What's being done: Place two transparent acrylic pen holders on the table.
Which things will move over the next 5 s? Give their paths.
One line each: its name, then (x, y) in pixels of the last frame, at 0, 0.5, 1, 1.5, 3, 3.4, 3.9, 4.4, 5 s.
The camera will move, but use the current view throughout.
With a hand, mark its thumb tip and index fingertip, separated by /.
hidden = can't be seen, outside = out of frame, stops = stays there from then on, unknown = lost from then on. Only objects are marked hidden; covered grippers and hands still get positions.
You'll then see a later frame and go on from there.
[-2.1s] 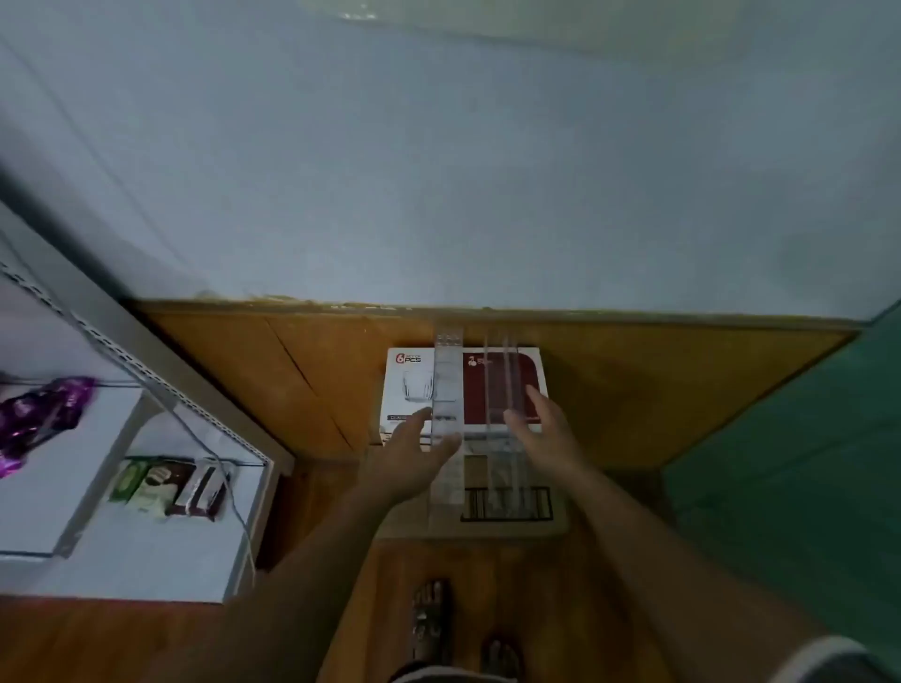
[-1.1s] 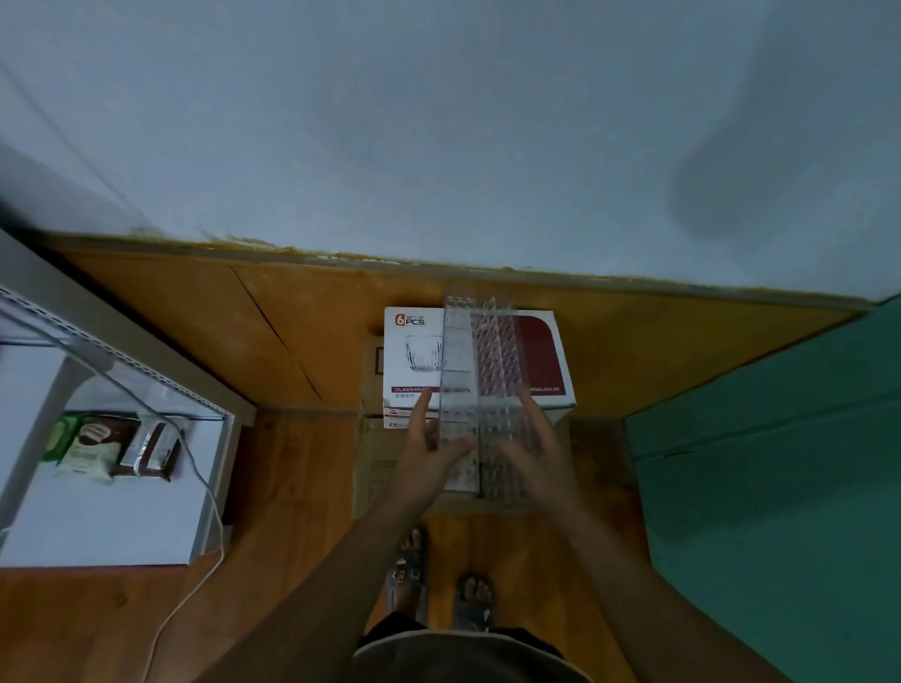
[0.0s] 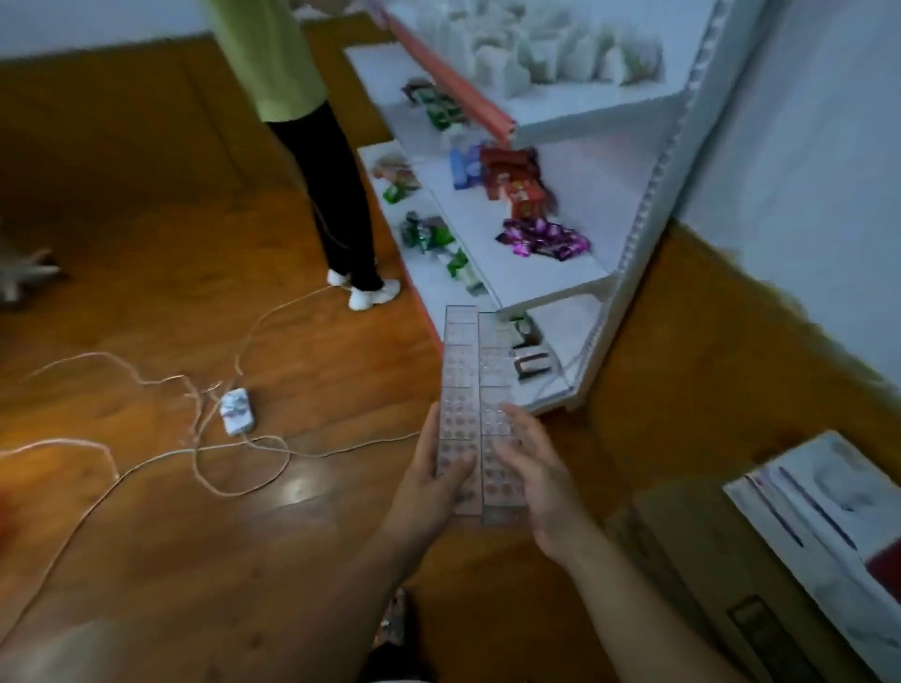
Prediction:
clear acrylic pen holder: (459, 408) (60, 412) outside outside outside outside outside outside outside
clear acrylic pen holder: (500, 417) (109, 393) (41, 316) outside outside outside outside outside outside
left hand: (480, 450)/(449, 395) (77, 436)/(32, 406) outside outside outside outside outside outside outside
right hand: (494, 439)/(495, 403) (101, 414)/(94, 381) (29, 328)/(23, 305) outside outside outside outside outside outside

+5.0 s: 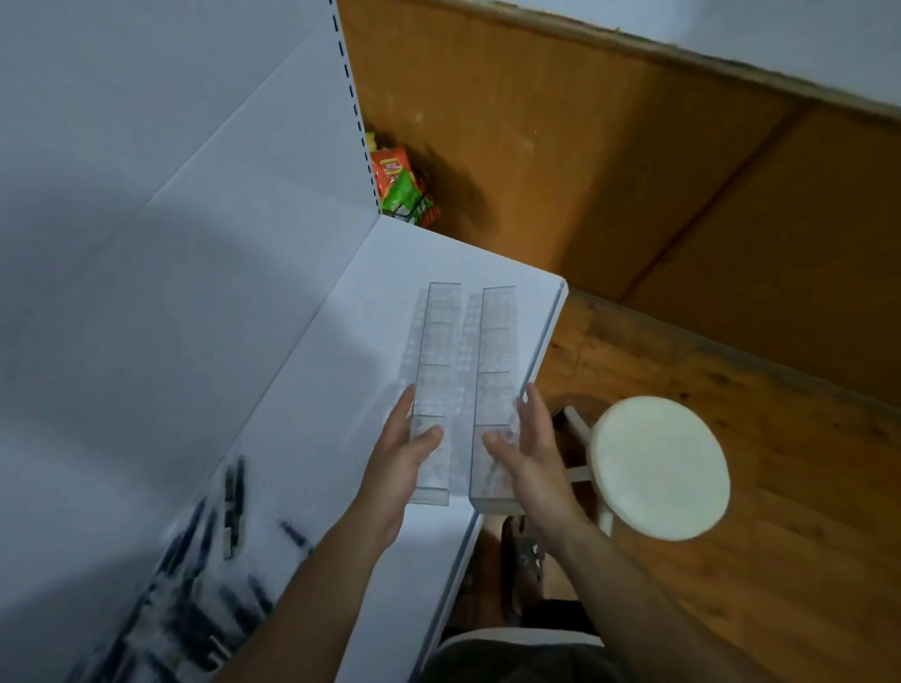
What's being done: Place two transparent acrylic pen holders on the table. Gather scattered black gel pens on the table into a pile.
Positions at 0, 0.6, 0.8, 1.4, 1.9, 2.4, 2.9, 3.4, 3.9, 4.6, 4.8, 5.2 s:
clear acrylic pen holder: (436, 389) (439, 358) (445, 345) (436, 317) (431, 311) (429, 296) stops
clear acrylic pen holder: (496, 394) (481, 365) (483, 357) (491, 339) (482, 334) (472, 321) stops
pile of black gel pens: (190, 613) (190, 613) (190, 613) (190, 613) (190, 613) (190, 613) (190, 613) (190, 613) (230, 627) (240, 615) (243, 612) (252, 600)
left hand: (441, 427)/(428, 384) (414, 389)/(403, 355) (409, 371)/(400, 337) (394, 345)/(395, 310) (384, 332)/(378, 323) (325, 482)/(299, 454) outside outside outside outside outside outside
right hand: (482, 430)/(520, 379) (463, 398)/(486, 368) (466, 388)/(487, 361) (461, 368)/(484, 347) (464, 362)/(480, 357) (406, 463)/(421, 435) outside outside outside outside outside outside

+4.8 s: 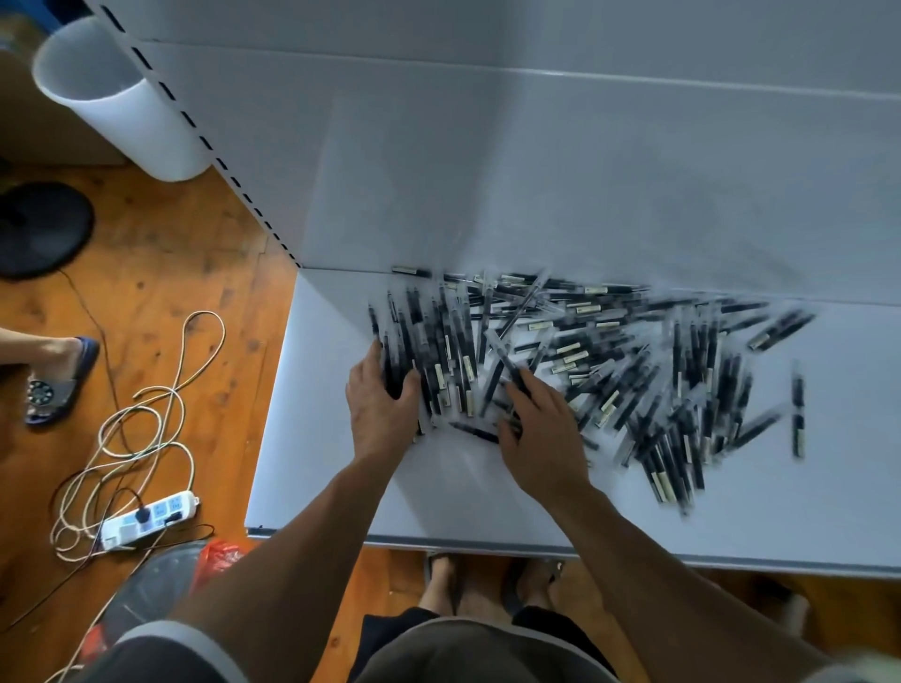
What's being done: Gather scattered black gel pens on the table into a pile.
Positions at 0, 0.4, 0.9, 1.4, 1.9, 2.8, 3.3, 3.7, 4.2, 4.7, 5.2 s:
pile of black gel pens: (577, 366) (586, 368) (592, 362) (591, 362) (573, 360) (564, 361) (569, 363) (568, 361) (571, 358) (582, 361) (595, 354)
left hand: (412, 367)/(374, 336) (470, 363)/(430, 319) (462, 363)/(422, 328) (479, 369)/(444, 334) (525, 374)/(478, 333) (524, 379)/(487, 335) (554, 384)/(503, 336) (593, 389)/(546, 336) (653, 389)/(606, 344) (686, 386)/(637, 341) (733, 372)/(686, 333)
right hand: (501, 414)/(506, 375) (520, 417)/(522, 374) (487, 339)/(489, 300) (499, 318)/(488, 302) (613, 404)/(622, 378) (588, 454)/(592, 422) (607, 433)/(617, 393) (633, 427)/(640, 391) (704, 424)/(700, 389) (772, 407)/(779, 381) (769, 407)/(774, 382)

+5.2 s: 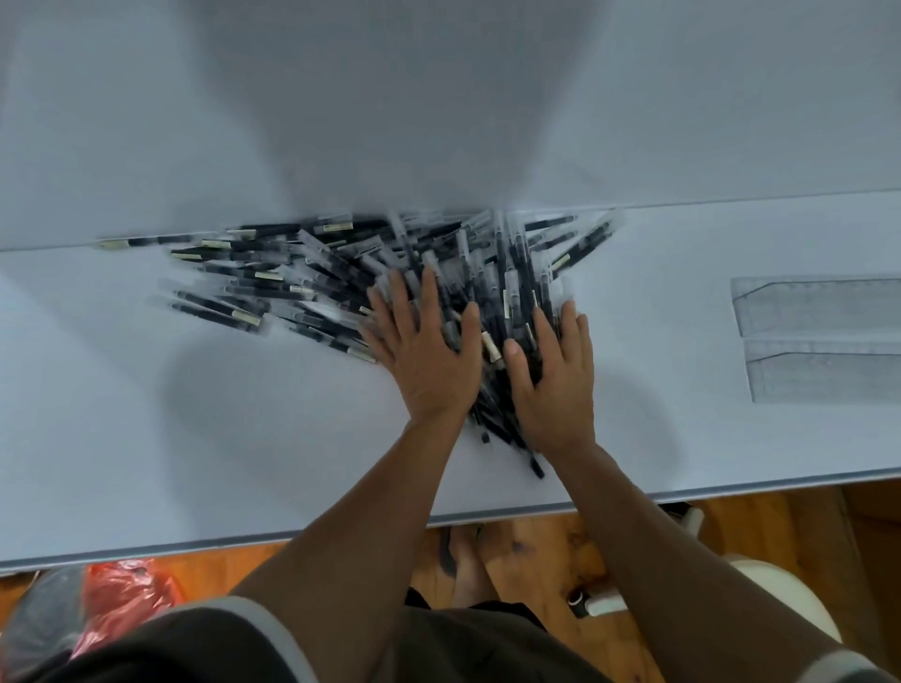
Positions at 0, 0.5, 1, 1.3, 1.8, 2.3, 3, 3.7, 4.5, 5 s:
pile of black gel pens: (422, 303) (445, 301) (436, 305) (426, 304) (419, 300) (415, 303) (410, 311) (418, 311) (433, 314) (451, 321)
left hand: (470, 307)/(423, 269) (494, 275)/(473, 240) (334, 278)/(318, 249) (257, 269)/(223, 225) (265, 279)/(231, 243) (266, 306)/(230, 274) (267, 331)/(253, 293) (232, 303)/(186, 281) (325, 315)/(280, 270) (382, 326)/(323, 279)
right hand: (514, 341)/(540, 311) (513, 348)/(540, 310) (440, 337)/(466, 289) (435, 333)/(463, 285) (430, 328)/(466, 285) (424, 329)/(460, 287) (419, 330)/(456, 287) (417, 328)/(454, 285) (428, 326)/(457, 285) (534, 382)/(564, 351)

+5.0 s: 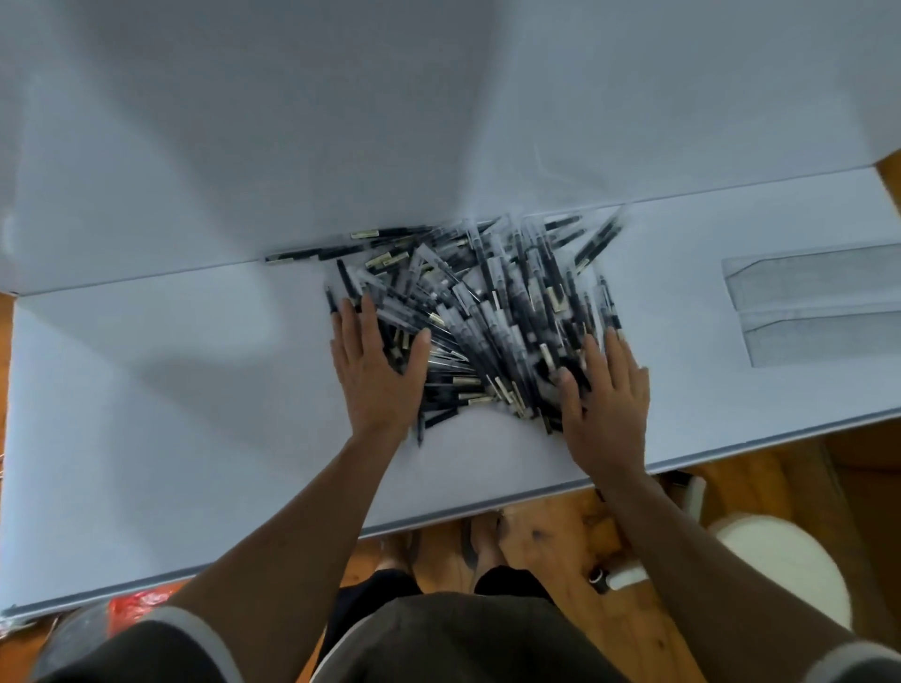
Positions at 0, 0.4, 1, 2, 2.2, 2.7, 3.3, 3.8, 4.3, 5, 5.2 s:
pile of black gel pens: (486, 321) (478, 317) (484, 322) (517, 315) (518, 313) (526, 321) (525, 310) (528, 304) (536, 312) stops
black gel pen: (291, 255) (291, 255) (291, 255) (291, 255) (291, 255) (291, 255) (291, 255) (291, 255) (291, 255) (336, 268) (358, 286)
left hand: (427, 331)/(364, 294) (427, 333)/(372, 294) (461, 339)/(399, 294) (544, 320)/(483, 274) (531, 312)/(481, 275) (452, 372)/(407, 338) (487, 345)/(443, 308) (516, 331)/(477, 293) (419, 299)/(394, 269) (313, 282)/(309, 282) (341, 317)/(336, 315)
right hand: (567, 369)/(588, 339) (563, 356)/(585, 327) (586, 327)/(603, 301) (619, 319)/(638, 294) (625, 319)/(638, 293) (595, 347)/(599, 316) (580, 434)/(602, 393) (563, 399)/(583, 359) (496, 377)/(514, 327) (489, 374)/(508, 329) (489, 373)/(507, 330)

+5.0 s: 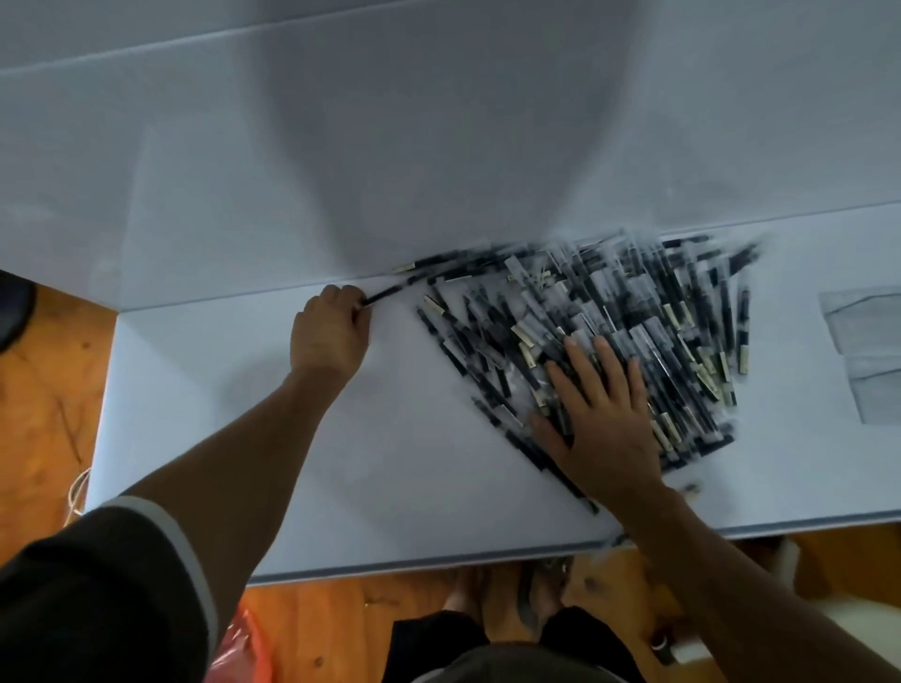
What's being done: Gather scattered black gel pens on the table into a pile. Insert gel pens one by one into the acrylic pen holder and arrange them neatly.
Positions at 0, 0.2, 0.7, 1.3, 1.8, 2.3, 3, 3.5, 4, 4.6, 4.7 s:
black gel pen: (386, 293) (405, 312) (432, 317) hidden hidden hidden hidden hidden hidden hidden hidden
black gel pen: (648, 521) (648, 521) (648, 521) (637, 512) (636, 496) (669, 491) (611, 452) (674, 443) (734, 433) (892, 405) outside
black gel pen: (434, 260) (434, 260) (434, 260) (434, 260) (434, 260) (381, 280) (453, 460) (528, 431) (648, 391) outside outside
left hand: (362, 306)/(359, 306) (386, 342)/(382, 339) (460, 365)/(420, 337) (510, 366)/(457, 335) (465, 350)/(442, 328) (386, 293)/(395, 272) (448, 403)/(446, 392) (484, 364)/(484, 384) (529, 340)/(527, 355) (698, 299)/(703, 297) (770, 304)/(777, 303)
right hand: (534, 410)/(558, 362) (534, 409)/(556, 362) (568, 409)/(585, 363) (645, 491)/(684, 464) (639, 472)/(656, 474) (670, 467)/(691, 468) (599, 451)/(617, 436) (665, 443)/(677, 414) (735, 440)/(729, 400) (888, 403)/(887, 376) outside

